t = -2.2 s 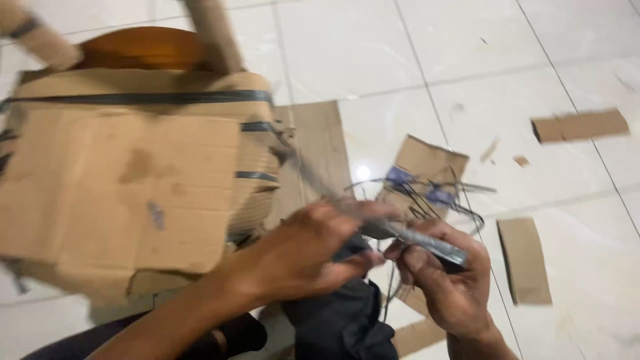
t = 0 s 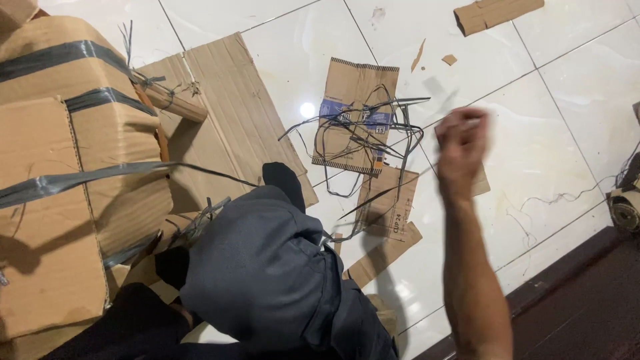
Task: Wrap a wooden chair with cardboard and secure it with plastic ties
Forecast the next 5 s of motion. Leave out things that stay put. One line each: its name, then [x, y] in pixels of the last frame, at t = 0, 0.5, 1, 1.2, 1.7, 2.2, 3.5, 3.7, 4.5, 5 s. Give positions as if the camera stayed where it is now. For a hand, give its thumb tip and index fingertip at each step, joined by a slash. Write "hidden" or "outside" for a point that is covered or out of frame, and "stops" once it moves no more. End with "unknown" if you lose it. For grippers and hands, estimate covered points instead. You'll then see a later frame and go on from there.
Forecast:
dark grey plastic tie strip: hidden hidden hidden hidden [255, 139] [142, 112] outside outside outside outside
thin dark plastic tie offcut: [385, 192] [481, 178] [459, 175] [466, 176] [416, 186] hidden hidden hidden hidden hidden
right hand: [452, 117]/[454, 111] [372, 178]/[390, 164] [418, 193]/[425, 188] [423, 194]/[430, 192] [432, 184]/[434, 165] [204, 102]/[207, 102] outside outside outside outside

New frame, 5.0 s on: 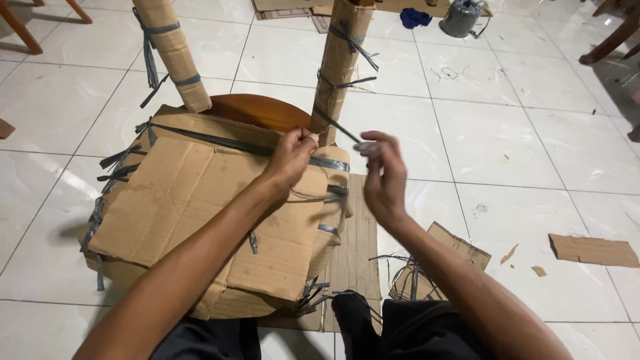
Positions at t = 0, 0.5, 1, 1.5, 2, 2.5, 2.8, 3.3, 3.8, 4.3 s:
dark grey plastic tie strip: [335, 124] [335, 125] [323, 117] [304, 117] [337, 111] [280, 99] [274, 115] [296, 111] [332, 106] [307, 145]
left hand: [314, 139]/[315, 146] [310, 91]/[305, 100] [324, 83]/[331, 93] [284, 132]/[287, 138] [281, 94]/[278, 107] [204, 90]/[204, 95] [209, 96]/[206, 104] [271, 84]/[266, 92] [240, 88]/[236, 97] [318, 156]/[310, 159]
right hand: [368, 149]/[351, 152] [385, 127]/[376, 136] [327, 56]/[326, 63] [311, 144]/[298, 132] [378, 113]/[369, 116] [370, 108]/[361, 110] [350, 117]/[342, 119] [327, 130]/[349, 123] [365, 120]/[357, 122] [321, 160]/[313, 135]

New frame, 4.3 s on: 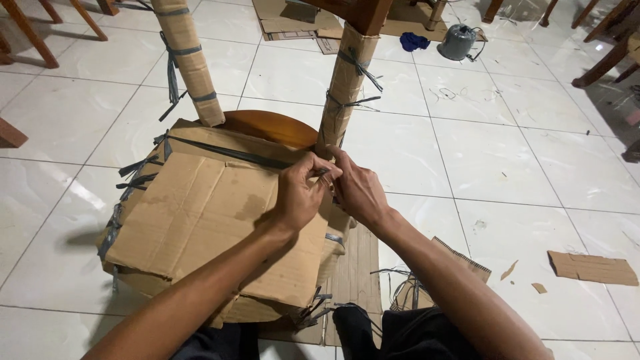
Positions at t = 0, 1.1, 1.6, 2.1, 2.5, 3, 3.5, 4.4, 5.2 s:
dark grey plastic tie strip: [328, 160] [343, 157] [335, 143] [342, 137] [338, 138] [335, 140] [328, 135] [338, 126] [318, 128]
left hand: [341, 170]/[331, 173] [346, 137]/[346, 147] [320, 148]/[324, 154] [318, 100]/[312, 107] [342, 100]/[340, 108] [345, 102]/[347, 110] [295, 131]/[297, 135] [282, 90]/[293, 97] [307, 138]/[314, 153]
right hand: [339, 174]/[333, 150] [343, 163]/[340, 167] [359, 167]/[353, 173] [396, 120]/[391, 124] [358, 85]/[355, 82] [356, 84]/[354, 74] [332, 154]/[330, 142] [392, 125]/[385, 143] [286, 143]/[295, 160]

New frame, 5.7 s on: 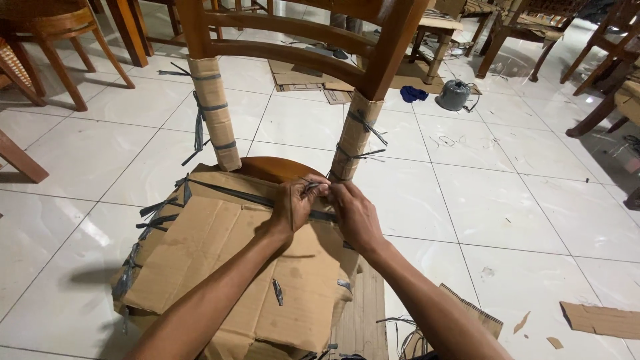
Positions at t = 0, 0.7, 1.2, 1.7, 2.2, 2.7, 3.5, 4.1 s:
dark grey plastic tie strip: [333, 179] [343, 177] [343, 180] [342, 185] [339, 182] [344, 183] [341, 198] [337, 187]
left hand: [330, 182]/[331, 183] [300, 157]/[298, 158] [294, 141]/[288, 138] [276, 139]/[273, 137] [271, 174]/[263, 172] [341, 217]/[337, 209] [347, 212]/[345, 205] [349, 203]/[332, 161]
right hand: [336, 197]/[330, 185] [384, 183]/[378, 182] [397, 177]/[393, 178] [365, 150]/[363, 154] [376, 180]/[372, 182] [354, 190]/[352, 187] [336, 196]/[331, 188] [336, 203]/[334, 200]

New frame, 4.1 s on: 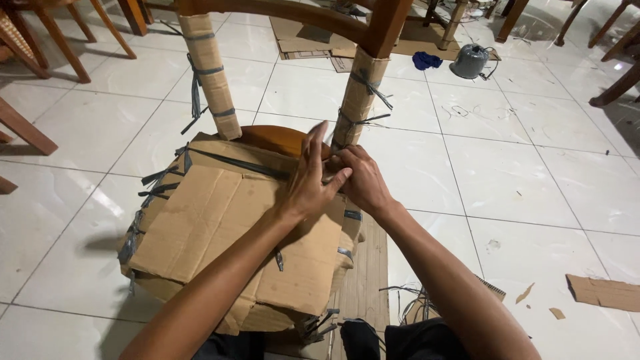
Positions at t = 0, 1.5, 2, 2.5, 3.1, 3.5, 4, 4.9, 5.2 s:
dark grey plastic tie strip: [336, 150] [344, 154] [342, 146] stops
left hand: [348, 164]/[330, 121] [353, 151]/[345, 164] [296, 123]/[301, 135] [322, 138]/[323, 142] [341, 154]/[336, 152] [345, 151]/[350, 148] [344, 149]/[348, 149] [350, 150]/[346, 151] [334, 144]/[341, 128]
right hand: [336, 168]/[333, 165] [351, 159]/[346, 160] [361, 157]/[357, 160] [371, 153]/[368, 157] [355, 146]/[351, 148] [353, 148]/[348, 148] [348, 154]/[348, 153] [350, 158]/[345, 156] [348, 155]/[347, 158]

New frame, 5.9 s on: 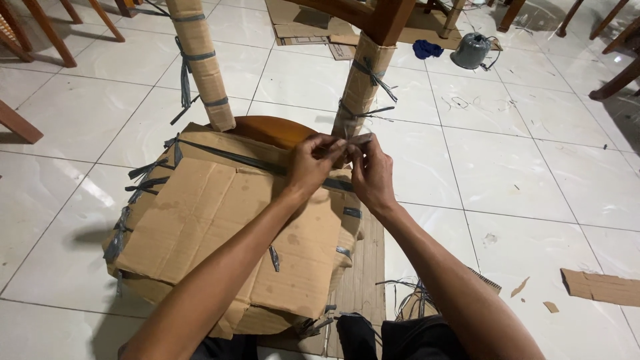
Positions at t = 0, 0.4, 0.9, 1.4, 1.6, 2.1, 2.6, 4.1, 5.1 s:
left hand: [334, 146]/[332, 143] [343, 142]/[340, 144] [346, 152]/[344, 147] [344, 149]/[344, 140] [345, 148]/[344, 139] [344, 148]/[348, 142] [344, 146]/[347, 139] [344, 151]/[345, 149] [336, 147]/[339, 142]
right hand: [351, 146]/[350, 144] [351, 144]/[349, 144] [355, 138]/[358, 139] [350, 144]/[349, 144] [351, 146]/[351, 145] [351, 143]/[351, 145] [346, 149]/[347, 149] [351, 146]/[349, 152] [370, 135]/[366, 142]

